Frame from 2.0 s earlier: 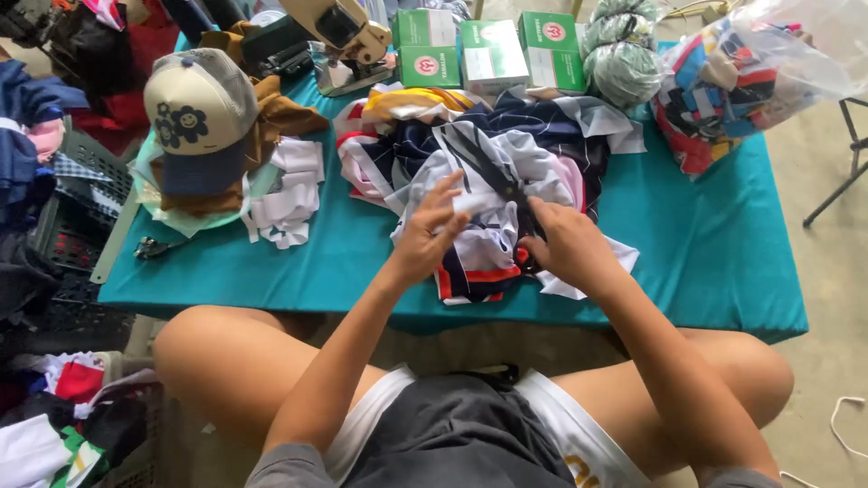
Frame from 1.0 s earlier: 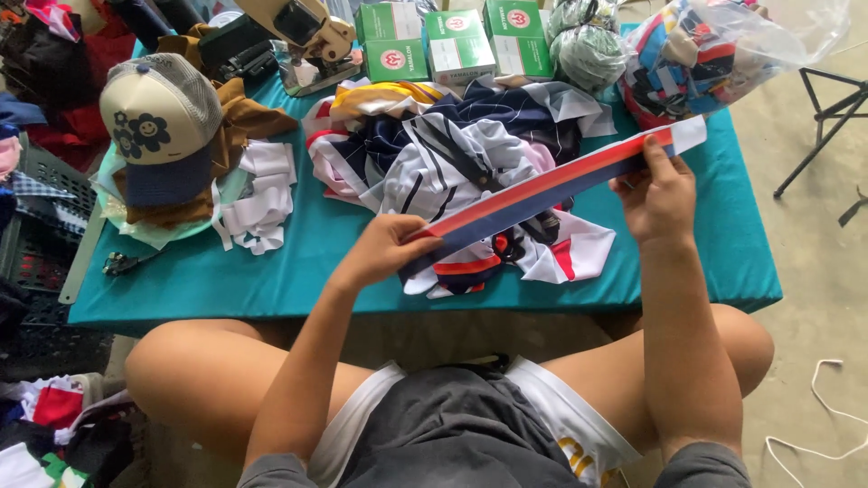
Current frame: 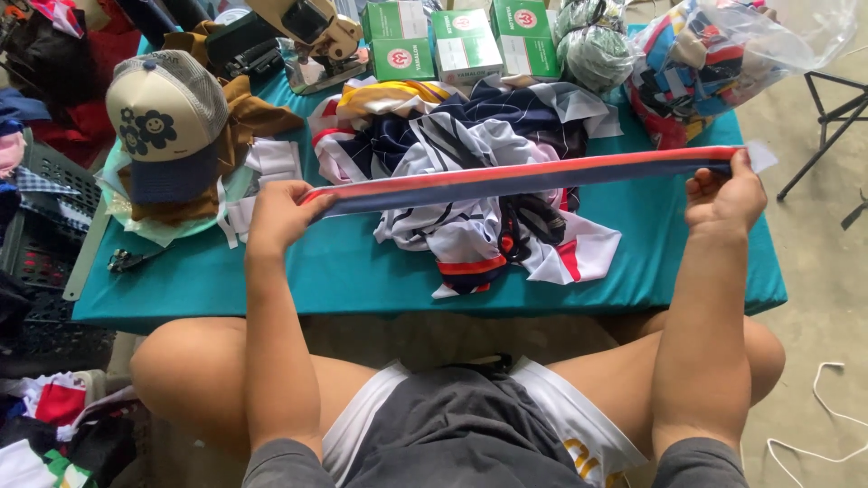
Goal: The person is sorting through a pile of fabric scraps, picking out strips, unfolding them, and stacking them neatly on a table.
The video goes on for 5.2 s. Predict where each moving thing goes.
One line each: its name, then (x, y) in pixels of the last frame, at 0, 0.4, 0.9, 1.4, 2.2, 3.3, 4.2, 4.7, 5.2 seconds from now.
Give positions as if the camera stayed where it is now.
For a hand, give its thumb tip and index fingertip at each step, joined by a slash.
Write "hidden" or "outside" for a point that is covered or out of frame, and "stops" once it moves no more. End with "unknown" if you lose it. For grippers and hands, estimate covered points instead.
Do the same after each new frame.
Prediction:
navy, orange and white striped fabric strip: (529, 178) (518, 164) (474, 223) (497, 250) (494, 241) (558, 126) (480, 167) stops
left hand: (336, 193)/(325, 208) (258, 167)/(261, 172) (470, 227)/(461, 221) (504, 285)/(506, 218) (458, 228)/(472, 216) (427, 42)/(439, 3) (477, 246)/(479, 239) (493, 258)/(478, 198) (485, 245)/(478, 205)
right hand: (742, 150)/(727, 159) (764, 160)/(752, 161) (503, 232)/(502, 209) (494, 254)/(492, 245) (526, 263)/(510, 261) (718, 153)/(697, 137) (484, 255)/(479, 223) (493, 247)/(485, 235) (500, 230)/(499, 208)

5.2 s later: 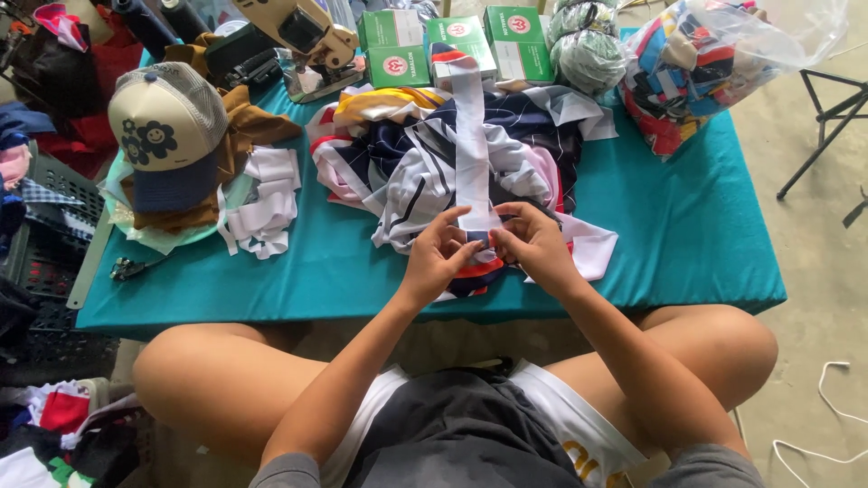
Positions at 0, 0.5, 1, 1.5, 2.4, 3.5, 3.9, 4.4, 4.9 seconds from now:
navy, orange and white striped fabric strip: (472, 169) (471, 171) (469, 186) (499, 200) (475, 239) (488, 213) stops
left hand: (480, 247)/(472, 207) (477, 245)/(467, 209) (483, 295)/(489, 254) (440, 217)/(430, 211) (511, 255)/(514, 227) (494, 215)/(490, 209) (493, 221)/(489, 211) stops
right hand: (494, 232)/(493, 209) (485, 234)/(482, 244) (486, 285)/(475, 279) (608, 184)/(600, 173) (510, 251)/(502, 239) (495, 225)/(494, 227) (496, 223)/(492, 218) stops

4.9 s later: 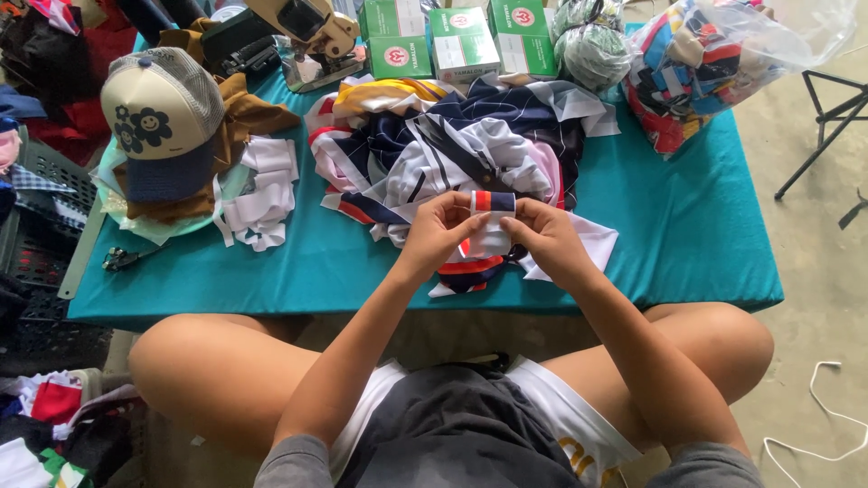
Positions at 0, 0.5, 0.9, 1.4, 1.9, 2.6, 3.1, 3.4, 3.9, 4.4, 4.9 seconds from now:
navy, orange and white striped fabric strip: (491, 211) (488, 217) (488, 216) (493, 216) (502, 236) (493, 226) (486, 223) (488, 228) (493, 218) (486, 211) (495, 228)
left hand: (492, 216)/(486, 206) (485, 211)/(483, 219) (495, 216)/(491, 211) (497, 221)/(493, 209) (493, 229)/(498, 209) (490, 217)/(487, 186) (471, 203)/(485, 190) (476, 211)/(481, 205) (488, 225)/(485, 229) (485, 221)/(480, 212) (469, 207)/(493, 186)
right hand: (499, 221)/(492, 213) (498, 219)/(491, 217) (498, 220)/(493, 219) (491, 224)/(489, 210) (521, 223)/(507, 218) (518, 224)/(509, 186) (500, 228)/(489, 219) (496, 231)/(487, 224) (499, 221)/(493, 217) (493, 221)/(488, 214) (516, 223)/(505, 218)

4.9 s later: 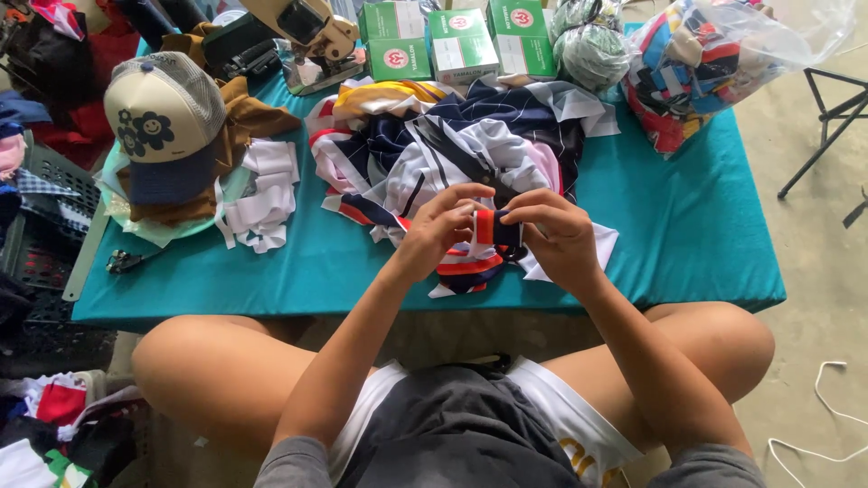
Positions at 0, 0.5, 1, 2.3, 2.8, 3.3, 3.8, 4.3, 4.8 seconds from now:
navy, orange and white striped fabric strip: (494, 228) (481, 214) (487, 223) (486, 231) (485, 231) (488, 232) (486, 238) (491, 221) (489, 211)
left hand: (468, 208)/(491, 186) (480, 212)/(480, 188) (485, 220)/(490, 195) (479, 216)/(479, 191) (482, 216)/(481, 192) (484, 219)/(483, 195) (488, 228)/(489, 199) (477, 219)/(468, 190) (484, 219)/(463, 179)
right hand: (514, 223)/(504, 218) (513, 220)/(501, 194) (506, 225)/(494, 200) (516, 211)/(497, 218) (508, 212)/(488, 220) (507, 218)/(492, 227) (505, 215)/(488, 229) (496, 222)/(493, 223) (492, 218)/(488, 211)

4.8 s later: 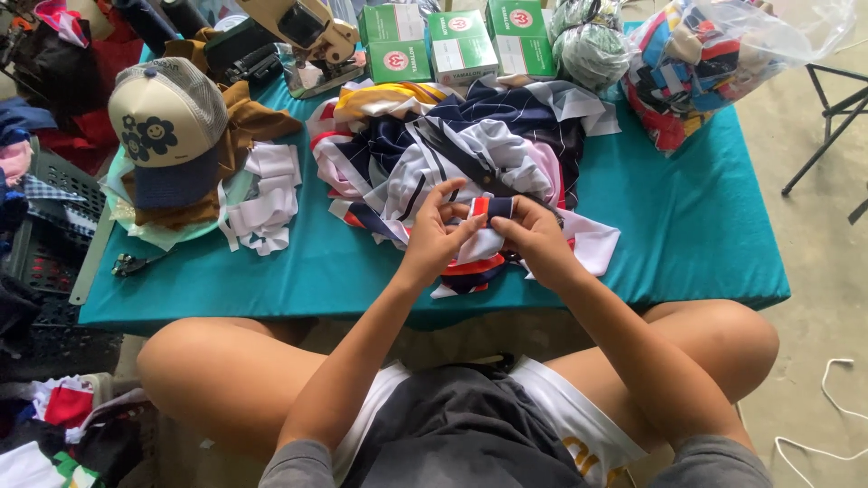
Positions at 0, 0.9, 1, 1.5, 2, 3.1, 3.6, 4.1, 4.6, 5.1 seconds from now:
navy, orange and white striped fabric strip: (490, 211) (487, 222) (490, 225) (482, 222) (478, 224) (486, 213) (485, 216) (485, 221) (483, 219) (493, 229)
left hand: (485, 219)/(463, 180) (475, 207)/(486, 193) (485, 214)/(489, 194) (475, 216)/(476, 193) (481, 218)/(478, 185) (482, 222)/(482, 214) (486, 227)/(483, 221) (469, 210)/(476, 213) (483, 235)/(480, 221) (466, 211)/(482, 193)
right hand: (492, 218)/(489, 211) (518, 226)/(494, 222) (515, 226)/(494, 214) (511, 209)/(491, 212) (485, 227)/(479, 216) (492, 225)/(490, 212) (486, 231)/(480, 217) (487, 231)/(476, 219) (487, 232)/(478, 222) (517, 228)/(499, 217)

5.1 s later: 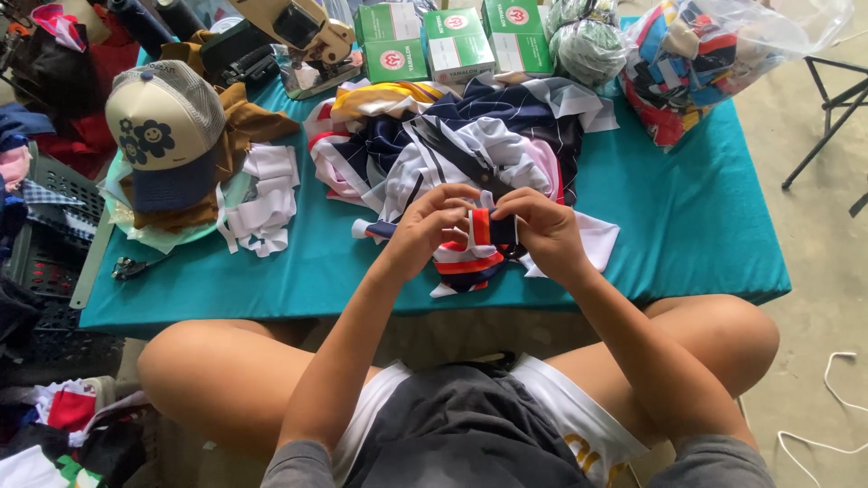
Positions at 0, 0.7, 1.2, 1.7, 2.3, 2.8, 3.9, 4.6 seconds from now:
navy, orange and white striped fabric strip: (491, 228) (499, 219) (487, 211) (485, 213) (486, 228) (483, 221) (484, 219) (479, 213)
left hand: (463, 209)/(479, 192) (497, 227)/(483, 176) (482, 220)/(482, 209) (474, 222)/(474, 209) (471, 214)/(478, 192) (483, 228)/(483, 188) (479, 226)/(482, 184) (470, 221)/(462, 188)
right hand: (515, 226)/(496, 216) (498, 230)/(484, 222) (494, 220)/(484, 210) (491, 226)/(481, 211) (507, 228)/(492, 219) (505, 223)/(489, 210) (494, 235)/(484, 225) (491, 223)/(482, 210)

